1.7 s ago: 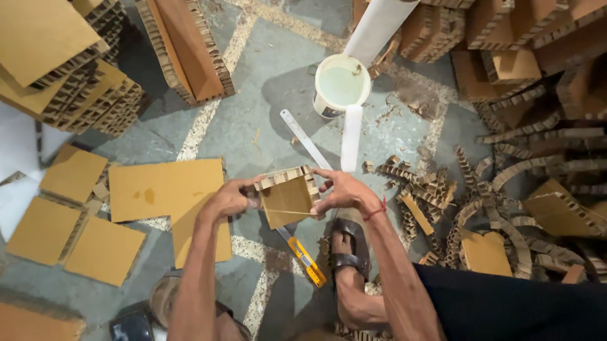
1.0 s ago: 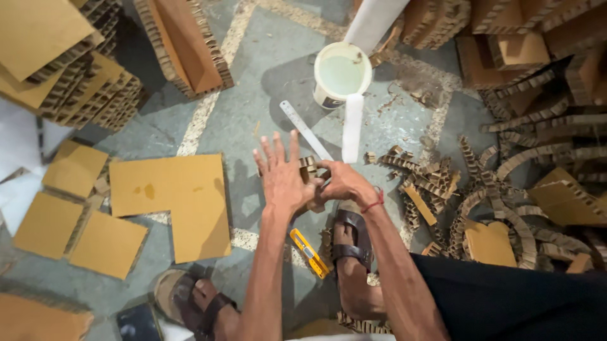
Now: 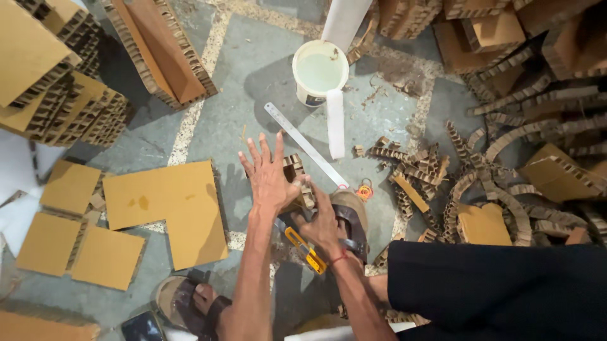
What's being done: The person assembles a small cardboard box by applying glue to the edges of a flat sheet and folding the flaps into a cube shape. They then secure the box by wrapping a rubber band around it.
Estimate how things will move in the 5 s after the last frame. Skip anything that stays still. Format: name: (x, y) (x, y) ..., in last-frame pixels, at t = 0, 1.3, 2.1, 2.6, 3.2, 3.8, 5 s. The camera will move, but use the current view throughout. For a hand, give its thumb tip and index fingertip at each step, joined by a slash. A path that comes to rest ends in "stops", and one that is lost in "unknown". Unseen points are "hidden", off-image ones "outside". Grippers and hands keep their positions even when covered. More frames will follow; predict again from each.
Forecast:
folded honeycomb cardboard box: (295, 182) (281, 186) (282, 197) (283, 197) (281, 198) (269, 205) (260, 207)
left hand: (308, 179)/(276, 133) (267, 201)/(267, 196) (276, 256)/(285, 228) (273, 248)/(271, 222) (283, 247)/(271, 222) (271, 232)/(246, 217) (255, 221)/(234, 213)
right hand: (295, 214)/(312, 181) (301, 191)/(308, 169) (290, 248)/(321, 146) (291, 251)/(328, 147) (287, 254)/(324, 148) (286, 253)/(310, 150) (287, 255)/(298, 158)

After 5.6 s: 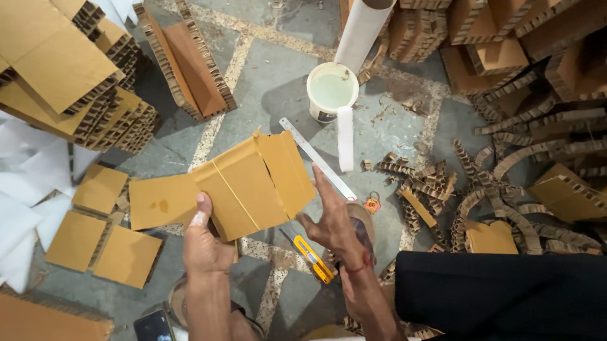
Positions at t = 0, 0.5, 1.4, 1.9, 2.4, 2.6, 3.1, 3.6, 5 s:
folded honeycomb cardboard box: (252, 185) (265, 197) (270, 222) stops
left hand: (201, 195)/(212, 182) (208, 207)/(220, 195) (198, 225)/(223, 224) (193, 227)/(219, 231) (195, 234)/(213, 211) (195, 233)/(213, 213) (196, 232)/(215, 214) (196, 233)/(214, 212) (202, 231)/(217, 216)
right hand: (296, 215)/(315, 165) (331, 195)/(335, 166) (334, 234)/(328, 169) (333, 231)/(329, 166) (339, 218)/(324, 168) (339, 213)/(324, 165) (344, 208)/(328, 170) (335, 220)/(326, 170) (344, 210)/(329, 170)

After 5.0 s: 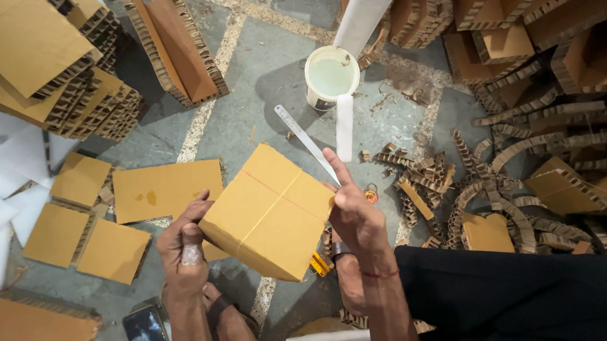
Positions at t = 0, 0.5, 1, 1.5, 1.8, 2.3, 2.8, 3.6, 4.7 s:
folded honeycomb cardboard box: (267, 212) (269, 211) (273, 215) (273, 217) (273, 214) (278, 213) (279, 215) (247, 202) (255, 211)
left hand: (193, 224)/(209, 208) (198, 224)/(214, 208) (201, 224)/(217, 209) (199, 224)/(214, 209) (202, 223)/(216, 209) (206, 221)/(222, 208) (211, 224)/(226, 211) (180, 216)/(198, 204) (189, 212)/(209, 201)
right hand: (343, 201)/(327, 159) (329, 190)/(332, 151) (336, 178)/(326, 160) (347, 197)/(328, 162) (333, 191)/(330, 155) (351, 202)/(332, 158) (329, 206)/(336, 156) (312, 234)/(330, 174) (313, 221)/(332, 170)

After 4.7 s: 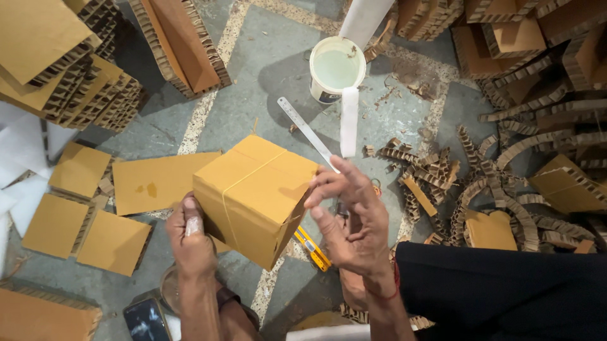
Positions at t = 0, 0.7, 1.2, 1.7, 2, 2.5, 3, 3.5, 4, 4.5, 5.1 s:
folded honeycomb cardboard box: (256, 199) (259, 196) (262, 199) (267, 204) (271, 196) (277, 194) (276, 194) (280, 194) (285, 196) (280, 196) (283, 187)
left hand: (190, 199)/(209, 188) (194, 199)/(211, 191) (194, 199)/(212, 190) (201, 198)/(220, 188) (205, 197)/(225, 185) (262, 210)/(244, 181) (260, 207)/(246, 181) (266, 210)/(245, 181) (277, 216)/(251, 183) (260, 208)/(247, 182) (248, 194)/(245, 187)
right hand: (315, 210)/(336, 157) (298, 214)/(346, 142) (284, 223)/(346, 144) (310, 194)/(371, 135) (279, 220)/(347, 143) (279, 227)/(346, 141) (282, 256)/(341, 147) (284, 235)/(355, 142) (292, 202)/(367, 141) (280, 257)/(345, 144) (298, 213)/(327, 149)

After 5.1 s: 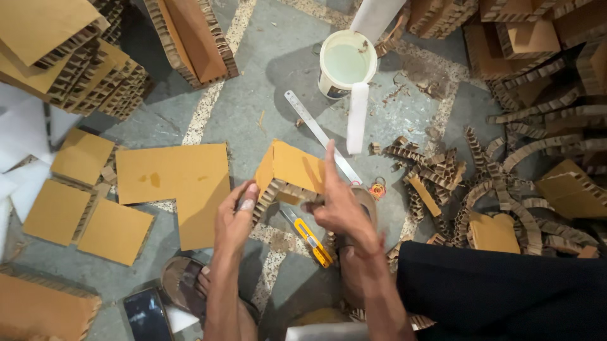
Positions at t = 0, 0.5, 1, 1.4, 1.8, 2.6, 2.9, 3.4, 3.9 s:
folded honeycomb cardboard box: (288, 178) (277, 175) (278, 172) (283, 162) (290, 155) (280, 162) (279, 164) (271, 168) (271, 168)
thin rubber band: hidden hidden hidden hidden hidden hidden hidden (391, 178) (327, 193)
left hand: (253, 185)/(249, 177) (252, 166)/(244, 164) (258, 161)/(252, 154) (260, 146)/(257, 138) (253, 144)/(255, 139) (252, 143)/(252, 139) (254, 144)/(253, 140) (247, 140)/(235, 132) (335, 188)/(331, 181)
right hand: (303, 206)/(335, 141) (309, 185)/(324, 141) (312, 183)/(333, 151) (305, 187)/(327, 156) (322, 181)/(334, 151) (396, 176)/(397, 172) (386, 175)/(387, 173) (395, 175)/(394, 174) (337, 193)/(333, 193)

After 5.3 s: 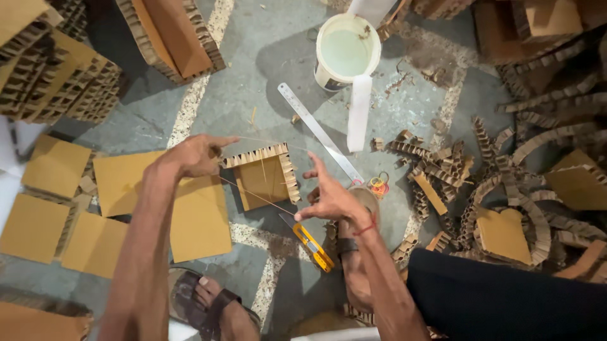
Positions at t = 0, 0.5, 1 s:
folded honeycomb cardboard box: (263, 177) (257, 179) (278, 170)
left hand: (212, 164)/(240, 137) (223, 176)/(226, 151) (201, 162)/(196, 127)
right hand: (298, 219)/(311, 152) (276, 214)/(302, 168) (304, 175)/(308, 162)

